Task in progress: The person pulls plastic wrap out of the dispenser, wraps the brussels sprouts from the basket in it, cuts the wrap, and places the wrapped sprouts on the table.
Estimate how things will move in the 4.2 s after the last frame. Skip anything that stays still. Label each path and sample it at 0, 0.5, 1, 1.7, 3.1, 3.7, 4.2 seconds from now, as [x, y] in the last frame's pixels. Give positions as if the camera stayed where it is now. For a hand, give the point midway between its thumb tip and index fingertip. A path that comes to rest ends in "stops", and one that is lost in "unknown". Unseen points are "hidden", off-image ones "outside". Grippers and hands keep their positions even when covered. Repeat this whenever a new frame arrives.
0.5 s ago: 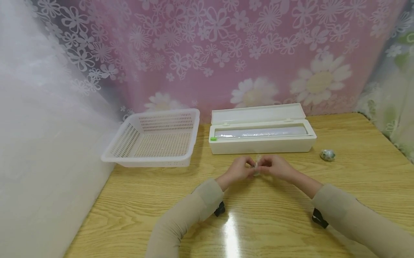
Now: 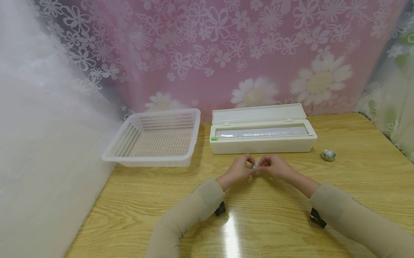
plastic-wrapped brussels sprout: [256, 168] [255, 168] [258, 169] [255, 164] [254, 155] [257, 158] [271, 159]
left hand: [260, 167] [259, 167] [261, 167] [261, 161] [256, 155] [258, 159] [251, 162]
right hand: [262, 167] [262, 168] [263, 167] [258, 164] [258, 153] [258, 158] [272, 158]

